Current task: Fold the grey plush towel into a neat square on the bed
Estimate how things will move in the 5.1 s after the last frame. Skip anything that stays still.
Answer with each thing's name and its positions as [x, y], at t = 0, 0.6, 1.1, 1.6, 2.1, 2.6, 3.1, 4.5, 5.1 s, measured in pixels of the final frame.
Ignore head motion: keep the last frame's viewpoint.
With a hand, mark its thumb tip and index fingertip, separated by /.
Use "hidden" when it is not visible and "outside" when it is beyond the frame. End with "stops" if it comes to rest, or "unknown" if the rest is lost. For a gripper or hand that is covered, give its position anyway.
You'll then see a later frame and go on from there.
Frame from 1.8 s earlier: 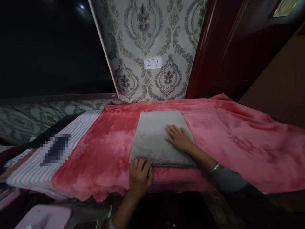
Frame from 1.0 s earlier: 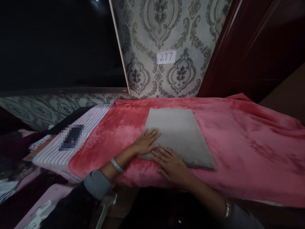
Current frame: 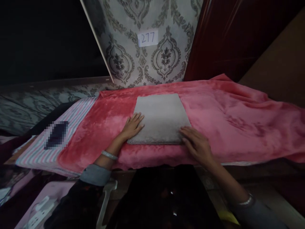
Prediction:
left hand: [143, 125]/[144, 117] [159, 143]/[162, 132] [158, 142]/[161, 134] [175, 150]/[177, 136] [176, 148]/[180, 136] [158, 134]/[159, 123] [157, 137]/[159, 125] [135, 103]/[133, 106] [138, 101]/[136, 107]
right hand: [183, 139]/[177, 131] [191, 132]/[189, 123] [191, 131]/[187, 124] [186, 127]/[178, 121] [177, 120]/[176, 111] [172, 107]/[173, 101] [160, 111]/[158, 105] [178, 101]/[180, 104] [178, 101]/[181, 106]

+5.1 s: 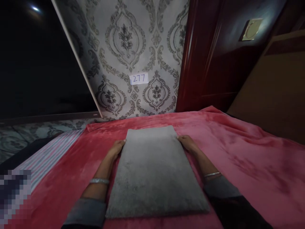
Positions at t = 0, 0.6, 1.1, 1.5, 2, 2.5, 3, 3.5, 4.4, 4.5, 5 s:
grey plush towel: [152, 163] [154, 163] [155, 163] [154, 164] [154, 165] [154, 166] [156, 169] [157, 169] [156, 163] [156, 162] [156, 160]
left hand: [131, 139]/[129, 145] [128, 143]/[126, 146] [130, 145]/[127, 147] [129, 146]/[126, 149] unknown
right hand: [176, 137]/[180, 143] [177, 139]/[179, 142] [178, 142]/[181, 145] [178, 143]/[181, 146] [182, 153]/[186, 157] [184, 159]/[188, 166] [187, 165]/[190, 171] [189, 173]/[187, 174] [189, 175]/[187, 173] stops

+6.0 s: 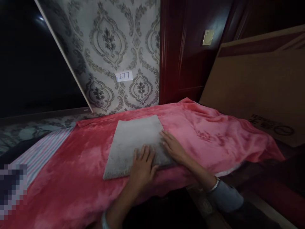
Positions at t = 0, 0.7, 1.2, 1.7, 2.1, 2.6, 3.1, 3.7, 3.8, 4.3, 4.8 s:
left hand: [155, 165]/[155, 152] [154, 163]/[157, 149] [154, 165]/[158, 150] [144, 146]/[150, 144] [140, 127]/[142, 124] [133, 123]/[131, 120] [140, 130]/[139, 125] [124, 137]/[121, 132] [124, 137]/[121, 132] [137, 138]/[135, 130] [138, 139]/[136, 132]
right hand: [163, 143]/[159, 135] [149, 134]/[148, 127] [146, 130]/[143, 124] [147, 130]/[146, 124] [140, 145]/[135, 136] [143, 137]/[140, 130] [151, 129]/[152, 124] [159, 125]/[159, 127] [160, 126]/[160, 126] [147, 126]/[149, 120] [150, 127]/[152, 122]

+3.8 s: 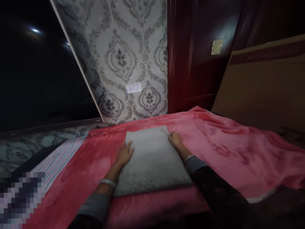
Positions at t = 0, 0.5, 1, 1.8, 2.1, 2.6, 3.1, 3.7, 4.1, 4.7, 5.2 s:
grey plush towel: [149, 156] [151, 157] [151, 157] [151, 157] [151, 157] [153, 157] [152, 158] [151, 158] [150, 157] [137, 175] [135, 178]
left hand: [133, 148]/[131, 143] [147, 150]/[144, 142] [148, 151]/[145, 143] [131, 168]/[132, 157] [124, 175]/[123, 165] [123, 177]/[121, 167] [122, 176]/[121, 167] [154, 187]/[156, 176] [151, 181]/[154, 175] [104, 199]/[110, 190] [103, 203]/[104, 198]
right hand: [170, 137]/[170, 137] [156, 137]/[158, 130] [160, 138]/[162, 132] [177, 171]/[171, 160] [190, 173]/[186, 161] [189, 178]/[187, 174] [172, 181]/[172, 176] [169, 176]/[167, 177] [181, 172]/[179, 170] [176, 148]/[176, 140] [149, 142]/[152, 140]

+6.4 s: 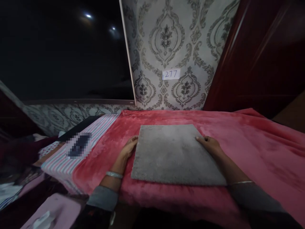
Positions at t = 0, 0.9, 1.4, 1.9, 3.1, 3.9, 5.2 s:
left hand: [143, 141]/[141, 139] [143, 139]/[140, 140] [146, 140]/[140, 133] [153, 142]/[151, 133] [153, 136]/[152, 130] [156, 151]/[156, 141] [154, 164]/[155, 150]
right hand: [196, 138]/[199, 143] [198, 139]/[200, 142] [202, 141]/[200, 137] [163, 141]/[164, 132] [180, 131]/[182, 126] [173, 162]/[175, 147] [194, 166]/[193, 152]

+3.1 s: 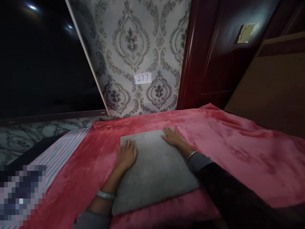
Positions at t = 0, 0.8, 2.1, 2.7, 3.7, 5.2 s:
left hand: [134, 148]/[133, 141] [140, 167]/[139, 153] [140, 183]/[139, 165] [139, 183]/[139, 166] [146, 154]/[142, 144] [117, 167]/[120, 152]
right hand: [161, 136]/[162, 130] [160, 174]/[159, 156] [180, 172]/[177, 157] [190, 164]/[191, 151] [169, 134]/[171, 128] [195, 152]/[188, 143]

